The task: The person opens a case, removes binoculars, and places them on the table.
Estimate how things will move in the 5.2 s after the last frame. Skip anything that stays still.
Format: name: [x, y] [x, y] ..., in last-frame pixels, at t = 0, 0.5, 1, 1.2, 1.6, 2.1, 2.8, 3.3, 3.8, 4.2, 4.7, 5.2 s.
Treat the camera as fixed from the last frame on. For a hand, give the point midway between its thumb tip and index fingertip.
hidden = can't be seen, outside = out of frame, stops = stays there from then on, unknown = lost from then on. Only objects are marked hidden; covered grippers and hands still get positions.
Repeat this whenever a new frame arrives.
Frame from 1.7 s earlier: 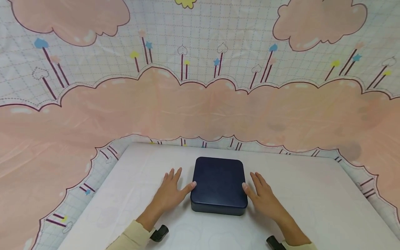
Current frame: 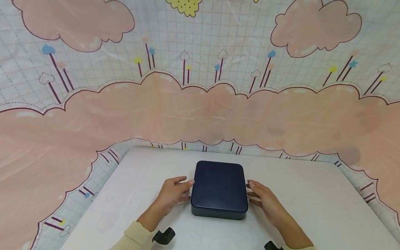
navy square case lid: [219, 185] [219, 185] [219, 186] [219, 185] [219, 186] [219, 186] [220, 184] [220, 183] [219, 183] [217, 183] [212, 182] [205, 182]
left hand: [186, 179] [188, 182] [190, 184] [191, 187] [191, 188] [191, 188] [191, 186] [192, 186] [190, 185] [187, 184] [182, 184] [175, 183]
right hand: [244, 182] [239, 186] [238, 188] [238, 189] [239, 190] [238, 190] [239, 188] [240, 187] [239, 187] [237, 187] [232, 186] [227, 185]

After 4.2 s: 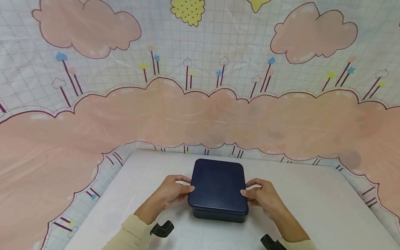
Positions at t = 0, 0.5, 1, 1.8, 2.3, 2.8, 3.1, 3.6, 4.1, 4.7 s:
navy square case lid: [218, 185] [213, 184] [207, 184] [196, 183] [190, 182] [183, 180] [178, 179] [174, 177] [169, 176] [164, 177]
left hand: [189, 186] [184, 185] [177, 184] [167, 184] [161, 184] [154, 182] [150, 182] [145, 181] [138, 180] [134, 181]
right hand: [238, 189] [234, 188] [228, 187] [218, 187] [212, 186] [205, 183] [200, 181] [196, 178] [190, 178] [185, 181]

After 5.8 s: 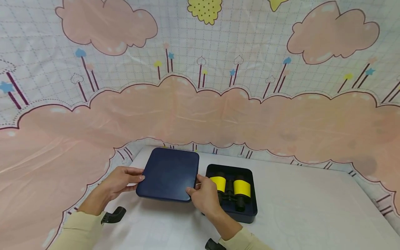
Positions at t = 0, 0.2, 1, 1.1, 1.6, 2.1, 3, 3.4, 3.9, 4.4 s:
navy square case lid: [169, 174] [167, 175] [163, 178] [162, 178] [160, 182] [157, 186] [156, 191] stops
left hand: [141, 175] [140, 176] [135, 179] [135, 180] [133, 184] [130, 187] [130, 191] [130, 191] [138, 184] [160, 181]
right hand: [187, 181] [186, 181] [181, 184] [180, 185] [176, 189] [173, 193] [172, 198] [173, 197] [175, 191] [188, 188]

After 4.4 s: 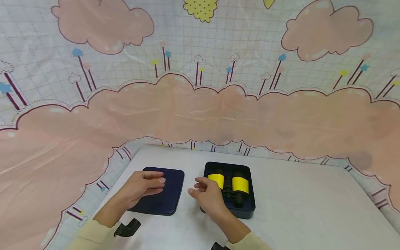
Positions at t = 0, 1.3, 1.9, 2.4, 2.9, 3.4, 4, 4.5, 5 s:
left hand: [159, 178] [195, 179] [196, 184] [197, 187] [198, 189] stops
right hand: [186, 185] [220, 181] [221, 184] [222, 185] [220, 186] [220, 187] [220, 186] [220, 186] [221, 183]

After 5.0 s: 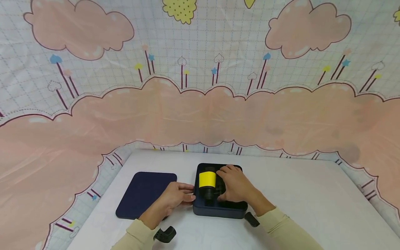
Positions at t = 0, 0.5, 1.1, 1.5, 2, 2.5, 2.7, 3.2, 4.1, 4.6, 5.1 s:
yellow and black binoculars: [220, 182] [223, 179] [232, 176] [238, 175] [248, 173] [257, 174] [261, 175] [270, 177] [280, 177] stops
right hand: [213, 185] [216, 182] [225, 179] [231, 178] [240, 176] [249, 178] [252, 178] [261, 181] [270, 182] stops

